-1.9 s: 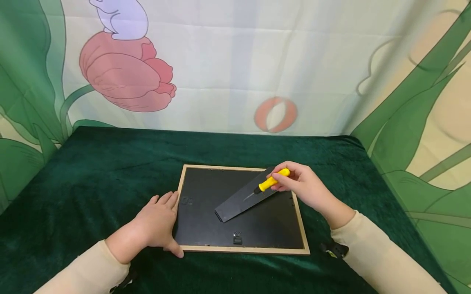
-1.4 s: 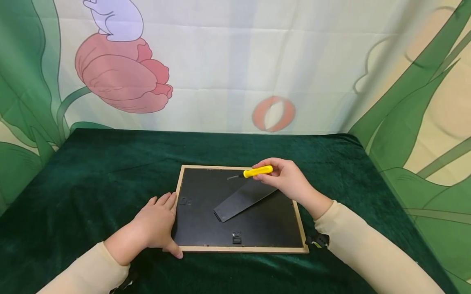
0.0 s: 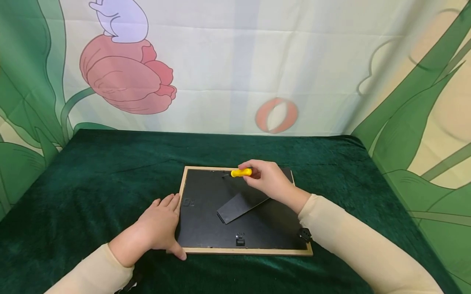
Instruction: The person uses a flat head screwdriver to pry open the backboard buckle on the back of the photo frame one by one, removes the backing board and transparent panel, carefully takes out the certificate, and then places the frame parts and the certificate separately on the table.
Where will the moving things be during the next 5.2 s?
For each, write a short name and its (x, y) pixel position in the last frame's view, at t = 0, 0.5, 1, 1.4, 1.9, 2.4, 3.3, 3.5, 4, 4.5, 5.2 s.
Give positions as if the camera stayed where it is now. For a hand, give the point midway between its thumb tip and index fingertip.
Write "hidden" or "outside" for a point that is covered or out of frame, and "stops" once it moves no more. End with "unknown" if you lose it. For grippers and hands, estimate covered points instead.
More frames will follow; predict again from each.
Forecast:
yellow-handled screwdriver: (238, 173) (234, 177) (231, 180) (228, 181) (233, 164) (242, 159) (232, 181) (232, 180) (231, 180) (231, 176) (236, 181)
right hand: (241, 172) (238, 179) (235, 186) (235, 186) (237, 165) (250, 156) (236, 185) (236, 186) (234, 186) (225, 177) (231, 180)

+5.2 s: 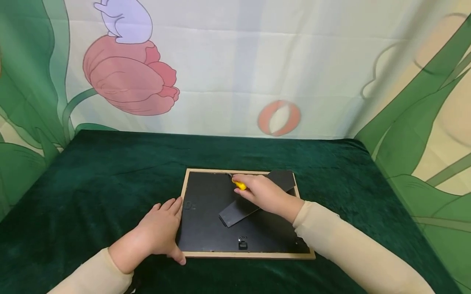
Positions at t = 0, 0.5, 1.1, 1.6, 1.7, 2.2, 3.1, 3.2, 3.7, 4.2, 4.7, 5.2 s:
yellow-handled screwdriver: (239, 184) (238, 181) (238, 179) (237, 168) (236, 166) (238, 162) (286, 178) (290, 178) (293, 175) (276, 179) (266, 183) (274, 186)
right hand: (233, 183) (233, 181) (234, 179) (233, 168) (233, 166) (237, 159) (281, 168) (284, 169) (283, 175) (271, 180) (262, 185) (262, 185)

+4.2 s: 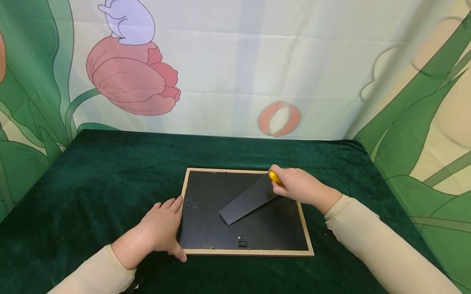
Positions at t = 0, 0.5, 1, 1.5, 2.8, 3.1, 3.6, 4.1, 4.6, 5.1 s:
yellow-handled screwdriver: (275, 178) (265, 182) (273, 185) (285, 183) (304, 179) (303, 178) (292, 186) (283, 189) (262, 192) (279, 185)
right hand: (270, 179) (262, 184) (261, 184) (273, 177) (295, 170) (293, 170) (281, 180) (274, 186) (258, 194) (274, 188)

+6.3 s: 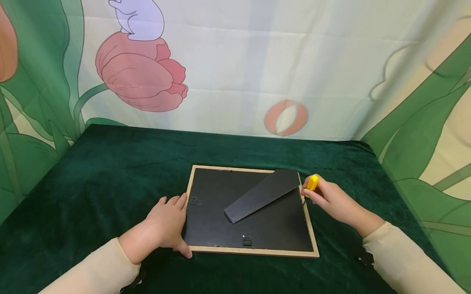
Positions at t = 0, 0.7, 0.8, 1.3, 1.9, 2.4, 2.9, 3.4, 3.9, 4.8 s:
yellow-handled screwdriver: (311, 187) (255, 164) (249, 166) (242, 163) (244, 155) (259, 164) (274, 178) (282, 188) (306, 206) (352, 243)
right hand: (300, 185) (250, 162) (246, 164) (239, 162) (241, 151) (256, 160) (271, 175) (281, 186) (299, 208) (332, 241)

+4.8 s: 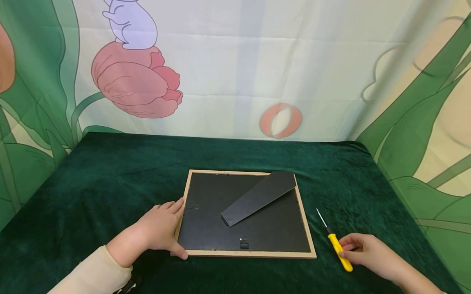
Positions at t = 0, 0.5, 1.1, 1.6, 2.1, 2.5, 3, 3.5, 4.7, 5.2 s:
yellow-handled screwdriver: (335, 242) (337, 250) (336, 252) (343, 271) stops
black backing board with stand: (245, 212) (245, 212) (245, 212) (245, 212) (245, 212) (244, 211) (245, 211) (245, 210) (242, 209) (233, 216)
right hand: (328, 241) (330, 248) (326, 249) (328, 229) (327, 227) (317, 222) (299, 226) stops

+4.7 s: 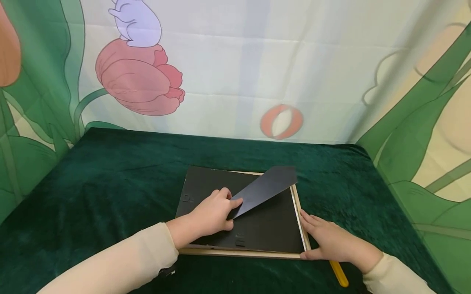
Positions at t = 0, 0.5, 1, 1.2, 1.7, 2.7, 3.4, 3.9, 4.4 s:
black backing board with stand: (240, 208) (232, 215) (230, 215) (230, 215) (224, 213) (181, 210) (164, 201) (145, 187) (124, 177)
left hand: (238, 205) (227, 211) (185, 186) (181, 192) (178, 196) (134, 204) (118, 203) (103, 200) (86, 197)

